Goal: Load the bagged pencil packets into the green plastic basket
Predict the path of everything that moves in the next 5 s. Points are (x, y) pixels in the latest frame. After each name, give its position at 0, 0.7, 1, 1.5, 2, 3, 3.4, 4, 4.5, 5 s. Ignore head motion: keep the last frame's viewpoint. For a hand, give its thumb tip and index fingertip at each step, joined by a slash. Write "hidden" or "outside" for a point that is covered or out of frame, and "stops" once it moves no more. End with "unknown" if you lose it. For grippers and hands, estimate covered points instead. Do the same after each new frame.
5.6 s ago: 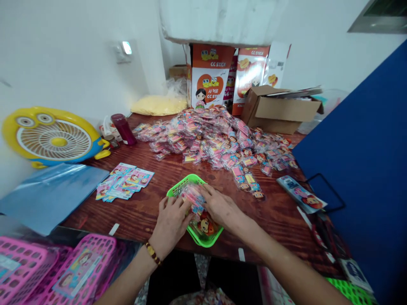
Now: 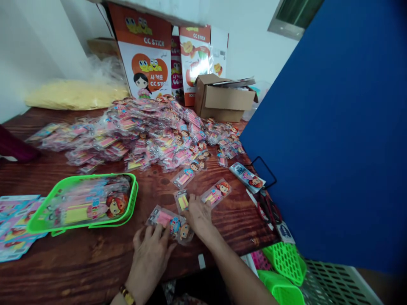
stack of bagged pencil packets: (185, 204) (215, 196) (182, 214) (186, 181) (199, 179) (200, 197) (171, 218) (181, 223) (179, 226) (175, 227)
bagged pink pencil packet: (170, 224) (187, 213) (180, 223) hidden hidden hidden hidden hidden hidden hidden
left hand: (169, 238)/(171, 227) (165, 223)/(171, 212) (163, 225)/(167, 213) (165, 222)/(167, 210) (164, 223)/(168, 212) (169, 223)/(166, 205) (170, 227)/(171, 209) (164, 232)/(170, 227) stops
right hand: (184, 212)/(188, 201) (220, 197)/(219, 193) (190, 215)/(185, 205) (191, 181)/(181, 174) (199, 183)/(198, 178) (197, 204)/(197, 194) (181, 227)/(175, 211) (187, 168)/(188, 165) (190, 172)/(195, 162) (192, 154)/(193, 149)

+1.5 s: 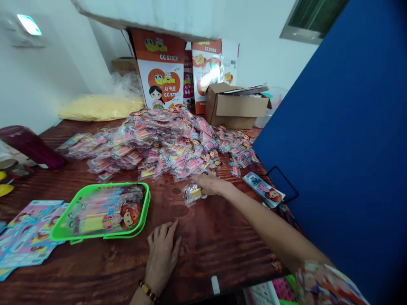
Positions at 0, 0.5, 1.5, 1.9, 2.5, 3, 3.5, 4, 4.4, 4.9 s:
stack of bagged pencil packets: (197, 192) (211, 190) (212, 210) (183, 233) (192, 238) (190, 241) (186, 242) stops
small bunch of bagged pencil packets: hidden hidden hidden hidden hidden hidden (198, 176) (201, 186) (203, 192) (204, 194)
left hand: (176, 236)/(178, 222) (175, 237)/(179, 225) (181, 238)/(177, 218) (182, 243)/(183, 223) (175, 248)/(181, 242) (174, 249)/(179, 242) (174, 250)/(178, 242) (177, 255)/(177, 242) (178, 253)/(180, 245) (177, 254)/(179, 247)
right hand: (202, 192)/(193, 184) (211, 194)/(209, 188) (209, 217)/(209, 206) (193, 243)/(186, 224) (198, 178)/(199, 175) (201, 182)/(206, 171) (203, 164)/(204, 158) (200, 202)/(196, 190) (218, 190)/(218, 181) (207, 197)/(209, 192)

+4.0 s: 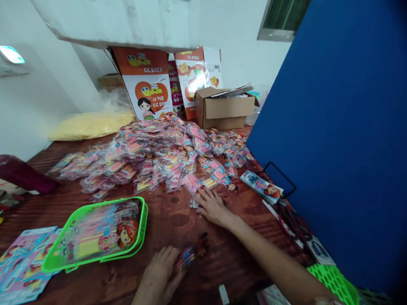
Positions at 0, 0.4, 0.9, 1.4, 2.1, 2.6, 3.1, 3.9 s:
small bunch of bagged pencil packets: (198, 191) (201, 197) (202, 199) (208, 208) (200, 204) (214, 206) (201, 199) (244, 196)
right hand: (199, 209)/(194, 197) (216, 194)/(215, 185) (205, 203)/(207, 197) (217, 213)/(216, 205) (203, 208)/(203, 200) (225, 214)/(224, 208) (201, 203)/(205, 194) (250, 204)/(244, 194)

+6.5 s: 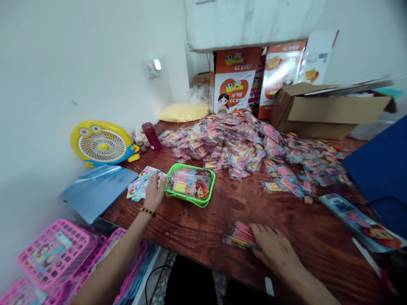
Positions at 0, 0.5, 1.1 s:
green plastic basket: (189, 184) (227, 213) (227, 216)
stack of bagged pencil packets: (247, 236) (292, 226) (226, 211)
left hand: (167, 179)/(165, 172) (198, 237)/(198, 223) (215, 225)/(206, 205)
right hand: (259, 247)/(250, 232) (283, 226)/(285, 212) (226, 215)/(234, 201)

